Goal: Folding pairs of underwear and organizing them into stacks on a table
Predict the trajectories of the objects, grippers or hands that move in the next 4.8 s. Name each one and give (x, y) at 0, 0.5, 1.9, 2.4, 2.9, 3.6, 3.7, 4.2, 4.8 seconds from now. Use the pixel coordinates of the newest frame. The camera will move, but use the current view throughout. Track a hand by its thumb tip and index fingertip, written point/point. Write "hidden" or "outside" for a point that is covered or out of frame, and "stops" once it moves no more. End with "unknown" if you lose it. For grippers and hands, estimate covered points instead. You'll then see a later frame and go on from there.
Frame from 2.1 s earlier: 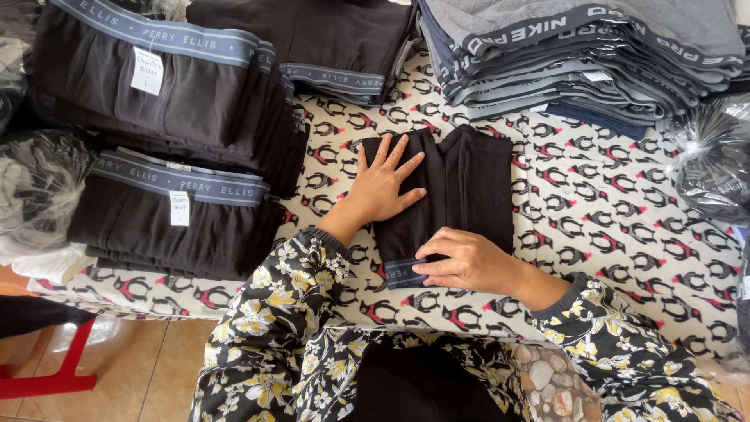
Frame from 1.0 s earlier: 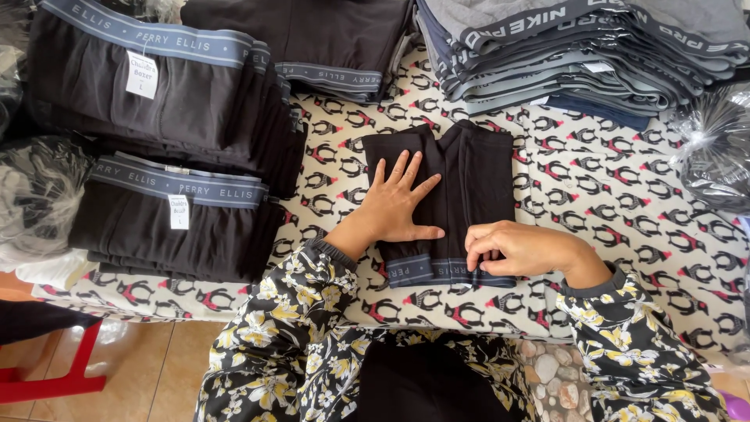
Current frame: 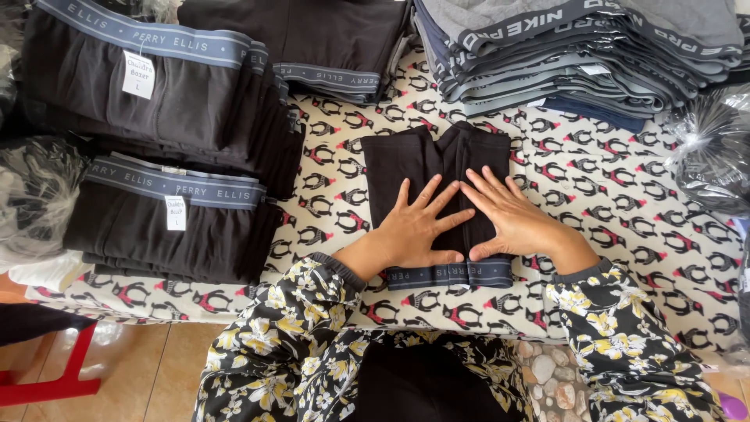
left hand: (462, 260)/(472, 210) (460, 255)/(470, 212) (431, 273)/(440, 196) (429, 272)/(437, 184) (428, 183)/(432, 147) (422, 236)/(425, 192) (418, 261)/(424, 208) (409, 288)/(430, 265) (405, 285)/(428, 264)
right hand: (466, 262)/(460, 183) (466, 206)/(468, 155) (469, 289)/(453, 194) (438, 290)/(414, 242) (440, 290)/(415, 247) (444, 273)/(418, 242) (452, 272)/(429, 239) (473, 283)/(478, 277) (485, 287)/(482, 272)

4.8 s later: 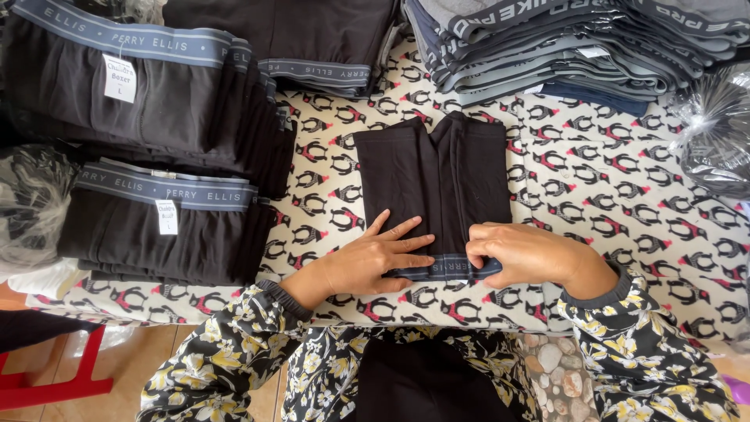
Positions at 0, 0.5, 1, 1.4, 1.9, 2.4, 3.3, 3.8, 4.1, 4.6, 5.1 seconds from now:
black boxer briefs with blue waistband: (437, 200) (432, 201) (432, 200) (431, 202) (438, 184) (438, 175) stops
left hand: (408, 284)/(430, 262) (388, 275)/(419, 258) (374, 270)/(414, 262) (391, 239)/(407, 247) (388, 154)/(393, 153) (381, 160)/(389, 126) (377, 152)/(374, 122) (378, 154)/(381, 123) (376, 150)/(377, 129) (376, 150)/(377, 130) (375, 149)/(375, 124)
right hand: (490, 283)/(486, 269) (496, 276)/(489, 271) (501, 269)/(487, 272) (518, 230)/(495, 237) (489, 147)/(470, 134) (485, 158)/(482, 115) (499, 130)/(502, 125) (488, 138)/(489, 113) (496, 136)/(501, 131) (498, 128)/(503, 106) (490, 148)/(501, 113)

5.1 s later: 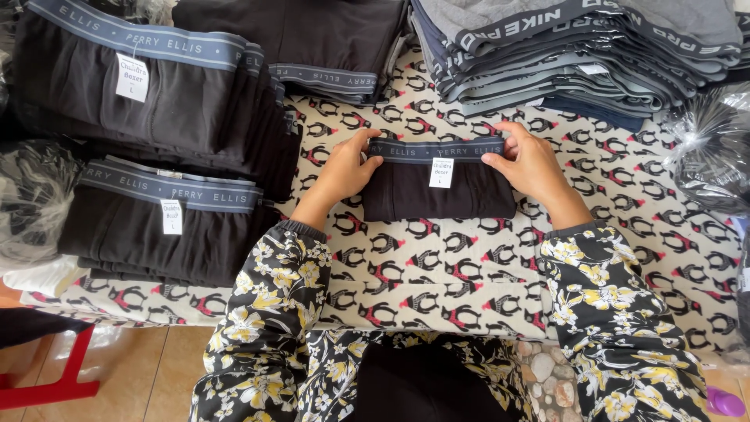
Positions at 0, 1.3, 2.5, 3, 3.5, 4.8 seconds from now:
left hand: (376, 159)/(377, 134) (439, 208)/(416, 156) (439, 207)/(417, 158) (434, 192)/(431, 163) stops
right hand: (487, 160)/(498, 128) (449, 204)/(463, 145) (443, 190)/(437, 185) (442, 202)/(437, 197) (490, 147)/(492, 128) (465, 165)/(463, 156)

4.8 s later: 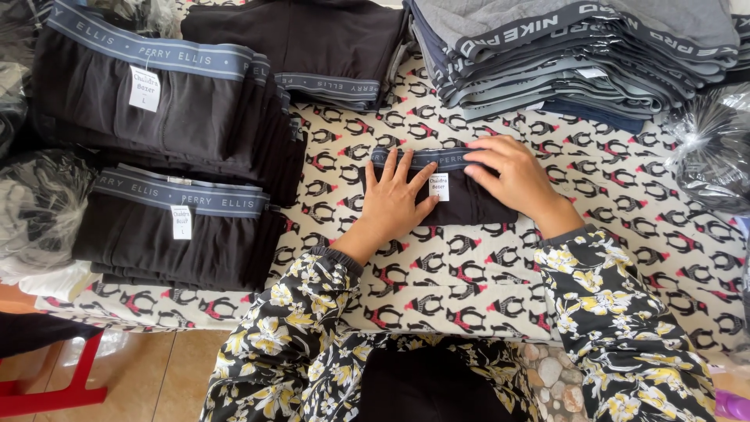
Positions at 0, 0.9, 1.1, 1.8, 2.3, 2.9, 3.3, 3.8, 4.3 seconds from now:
left hand: (437, 198)/(434, 165) (438, 196)/(422, 168) (410, 164)/(403, 155) (381, 151)/(377, 150) (385, 153)/(378, 138) (441, 209)/(438, 169) stops
right hand: (468, 167)/(465, 157) (446, 208)/(452, 152) (446, 210)/(449, 154) (446, 207)/(447, 155) (446, 208)/(448, 157) (457, 187)/(455, 152) (494, 152)/(500, 147) (490, 150)/(488, 144) (489, 150)/(495, 134)

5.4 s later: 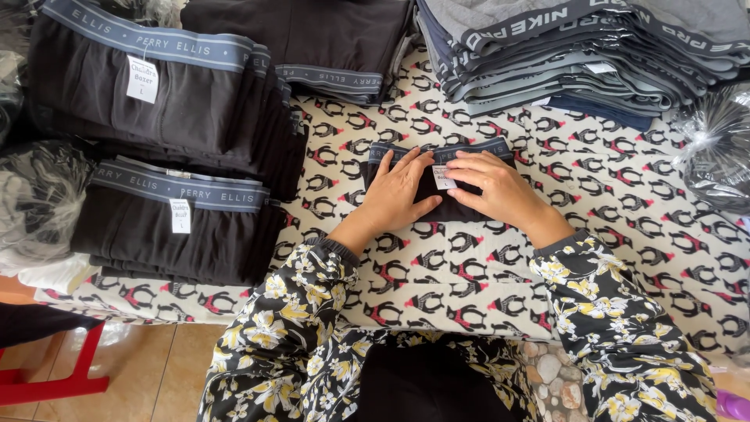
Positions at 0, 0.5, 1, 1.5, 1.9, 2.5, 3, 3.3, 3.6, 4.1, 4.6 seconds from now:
left hand: (441, 201)/(431, 167) (441, 196)/(435, 172) (443, 199)/(435, 164) (423, 201)/(406, 156) (405, 218)/(392, 158) (403, 211)/(389, 158) (401, 207)/(387, 159) (400, 208)/(387, 159) (401, 204)/(387, 158) (397, 198)/(384, 157) (395, 201)/(389, 163)
right hand: (451, 191)/(447, 174) (446, 196)/(444, 186) (445, 192)/(441, 153) (445, 224)/(440, 153) (461, 231)/(453, 153) (457, 197)/(456, 150) (460, 194)/(459, 149) (461, 197)/(461, 149) (464, 194)/(463, 150) (465, 191)/(466, 148) (468, 202)/(470, 152)

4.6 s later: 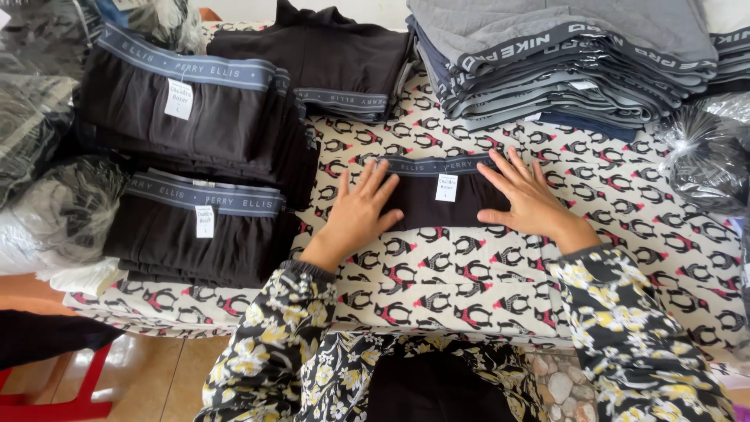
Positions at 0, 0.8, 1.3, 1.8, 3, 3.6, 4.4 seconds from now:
black boxer briefs with blue waistband: (442, 192) (443, 189) (447, 190) (446, 186) (448, 186) (306, 181) (197, 215)
left hand: (403, 215)/(397, 177) (403, 227)/(401, 208) (407, 196)/(399, 166) (384, 182)/(367, 159) (377, 176)/(375, 165) (198, 167)/(216, 156) (127, 183)/(119, 175)
right hand: (476, 217)/(478, 167) (485, 226)/(481, 211) (481, 187)/(481, 159) (503, 177)/(503, 157) (513, 169)/(511, 161) (393, 198)/(375, 184) (256, 236)/(245, 214)

